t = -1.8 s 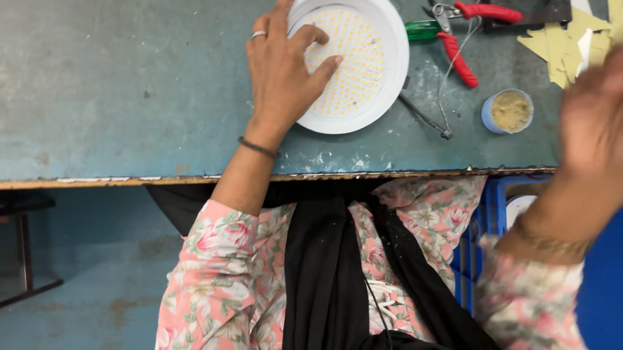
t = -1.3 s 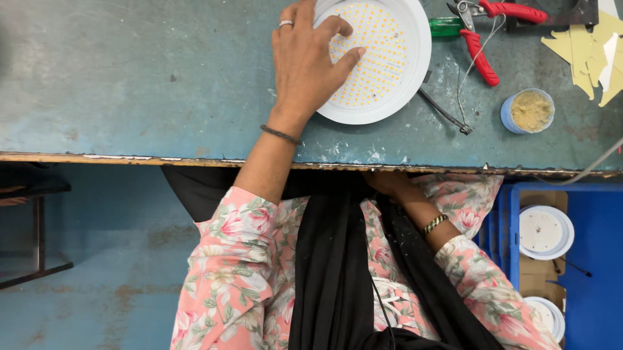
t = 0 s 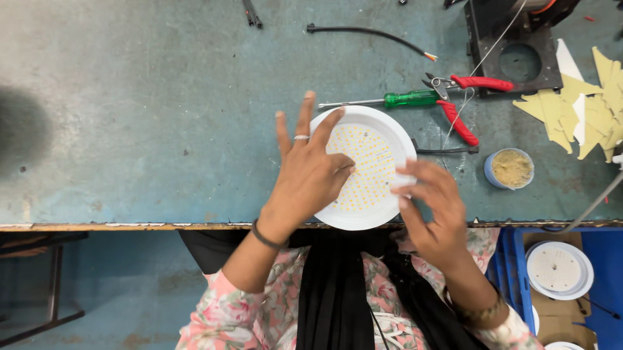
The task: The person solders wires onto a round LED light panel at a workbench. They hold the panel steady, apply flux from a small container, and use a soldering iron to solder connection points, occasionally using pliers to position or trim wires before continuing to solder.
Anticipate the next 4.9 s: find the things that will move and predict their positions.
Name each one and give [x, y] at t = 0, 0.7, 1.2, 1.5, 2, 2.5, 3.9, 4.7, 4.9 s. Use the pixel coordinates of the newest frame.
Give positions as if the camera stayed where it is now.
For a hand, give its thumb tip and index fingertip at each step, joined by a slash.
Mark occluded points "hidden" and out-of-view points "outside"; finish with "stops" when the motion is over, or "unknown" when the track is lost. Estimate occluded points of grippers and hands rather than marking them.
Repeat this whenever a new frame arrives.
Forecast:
round white LED panel: [358, 168] [356, 170] [361, 177] [361, 185] [363, 185] [363, 185] [371, 202] [389, 196] [392, 196]
small blue flux container: [509, 169] [509, 169] [509, 169] [509, 169] [509, 169] [509, 169] [509, 169] [422, 196] [411, 194]
left hand: [347, 173]/[347, 169] [341, 172]/[342, 169] [350, 189]/[357, 183] [358, 192]/[359, 189] [358, 194]/[361, 188] [355, 191]/[353, 187] [361, 205]/[363, 198] [378, 201]/[377, 193] [381, 199]/[380, 191]
right hand: [400, 201]/[396, 192] [394, 194]/[384, 177] [400, 193]/[399, 173] [404, 198]/[406, 177] [409, 201]/[410, 177] [409, 200]/[411, 177] [496, 194]/[576, 166] [421, 221]/[466, 157] [413, 219]/[443, 153]

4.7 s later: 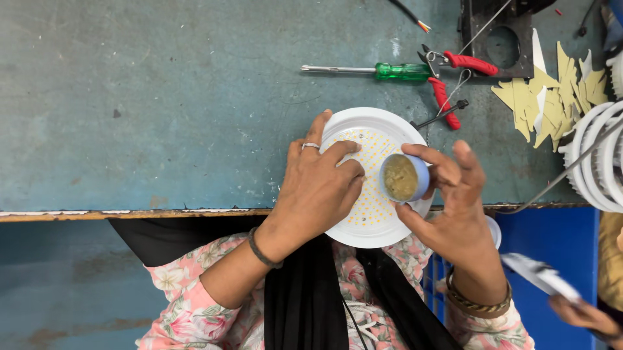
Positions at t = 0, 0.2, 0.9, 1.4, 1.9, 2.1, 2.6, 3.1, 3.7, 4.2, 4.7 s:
small blue flux container: [404, 178] [393, 176] [389, 177] [389, 179] [391, 180] [389, 183] [391, 183] [451, 168] [493, 160] [481, 161] [481, 161]
left hand: [357, 181]/[356, 173] [360, 179]/[359, 170] [362, 178]/[359, 169] [363, 178]/[358, 170] [364, 179]/[358, 171] [365, 179]/[358, 170] [365, 178]/[359, 170] [360, 179]/[356, 173] [357, 178]/[352, 173] [352, 179]/[347, 176] [347, 181]/[342, 175]
right hand: [398, 203]/[463, 143] [391, 201]/[441, 136] [389, 201]/[436, 138] [390, 203]/[439, 137] [392, 204]/[444, 138] [392, 206]/[442, 139] [393, 206]/[440, 140] [439, 194]/[549, 141] [466, 176]/[566, 162] [465, 169]/[546, 143] [590, 24]/outside

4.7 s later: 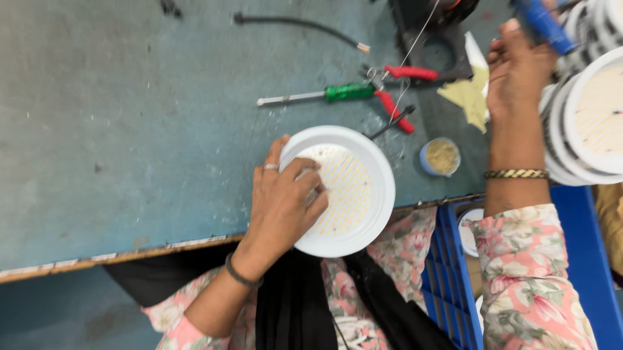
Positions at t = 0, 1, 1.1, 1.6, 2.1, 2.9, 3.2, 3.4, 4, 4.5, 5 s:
blue soldering iron: [538, 19] [526, 190] [522, 186] [525, 172] [540, 187] [524, 177] [538, 181] [561, 186] [522, 193] [534, 196] [488, 227]
right hand: [515, 20]/outside [512, 173]/[506, 182] [508, 170]/[502, 178] [509, 157]/[505, 165] [544, 168]/[549, 175] [513, 163]/[511, 174] [540, 165]/[539, 173] [604, 182]/[589, 181] [557, 182]/[550, 185] [537, 183]/[556, 187] [468, 214]/[484, 208]

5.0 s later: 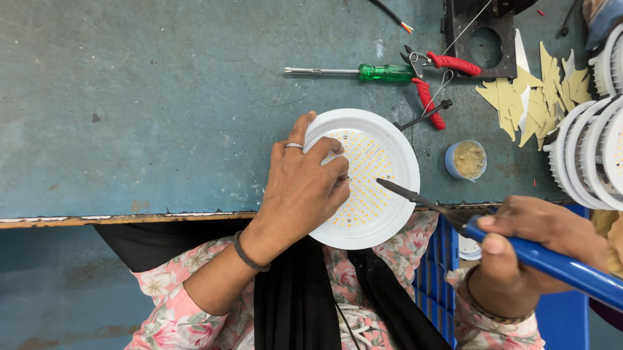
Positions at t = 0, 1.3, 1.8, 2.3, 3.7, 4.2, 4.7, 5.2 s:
round white LED panel: [354, 179] [356, 177] [352, 179] [346, 181] [319, 186] [315, 186] [331, 188] [339, 188]
blue soldering iron: [511, 245] [480, 220] [508, 220] [534, 232] [525, 240] [516, 239] [506, 246] [507, 224]
left hand: [343, 181]/[339, 174] [342, 182]/[338, 178] [339, 181]/[335, 178] [346, 186]/[353, 175] [371, 180]/[378, 170] [369, 179]/[373, 170] [365, 158]/[382, 130] [335, 176]/[345, 150]
right hand: [493, 228]/[509, 224] [444, 203]/[463, 193] [494, 208]/[531, 201] [536, 239]/[554, 212] [524, 250]/[528, 231] [518, 248]/[522, 232] [503, 236]/[504, 230] [493, 206]/[488, 205]

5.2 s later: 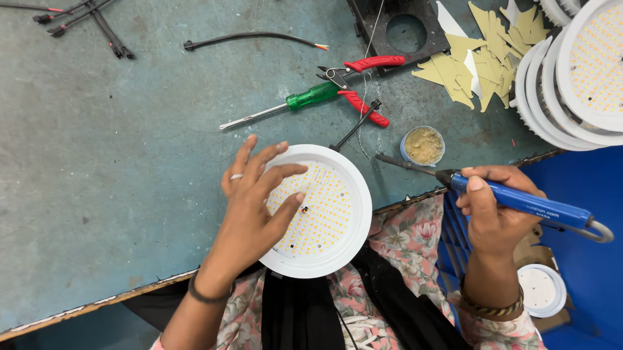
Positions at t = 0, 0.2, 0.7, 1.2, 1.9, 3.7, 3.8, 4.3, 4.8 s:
round white LED panel: [307, 210] [307, 210] [308, 210] [309, 209] [310, 209] [230, 189] [155, 167] outside hidden
blue soldering iron: [496, 192] [493, 194] [494, 188] [504, 180] [568, 150] hidden hidden hidden [506, 8]
left hand: [300, 199]/[302, 173] [285, 215]/[284, 192] [275, 228]/[270, 208] [280, 230]/[269, 206] [284, 228]/[272, 206] [181, 194]/[161, 167] [109, 184]/[79, 159] outside [46, 179]/[57, 177]
right hand: [475, 178]/[471, 178] [473, 179]/[468, 179] [475, 173]/[473, 173] [481, 164]/[478, 166] [561, 134]/[563, 133] unknown

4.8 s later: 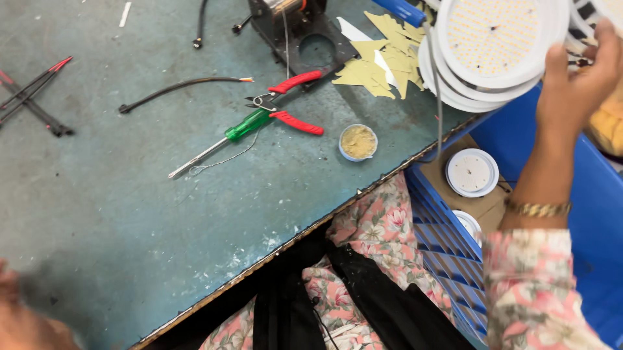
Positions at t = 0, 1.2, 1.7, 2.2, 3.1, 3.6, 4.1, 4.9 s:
round white LED panel: [494, 29] hidden [248, 218] [246, 228] [246, 227] [253, 218] [252, 207] [250, 215]
left hand: [8, 272]/[21, 267] [166, 209]/[244, 192] [171, 253]/[161, 234] [253, 244]/[245, 234] [237, 226]/[232, 232] [247, 237]/[240, 229] [246, 218]/[244, 215] [242, 220]/[243, 213]

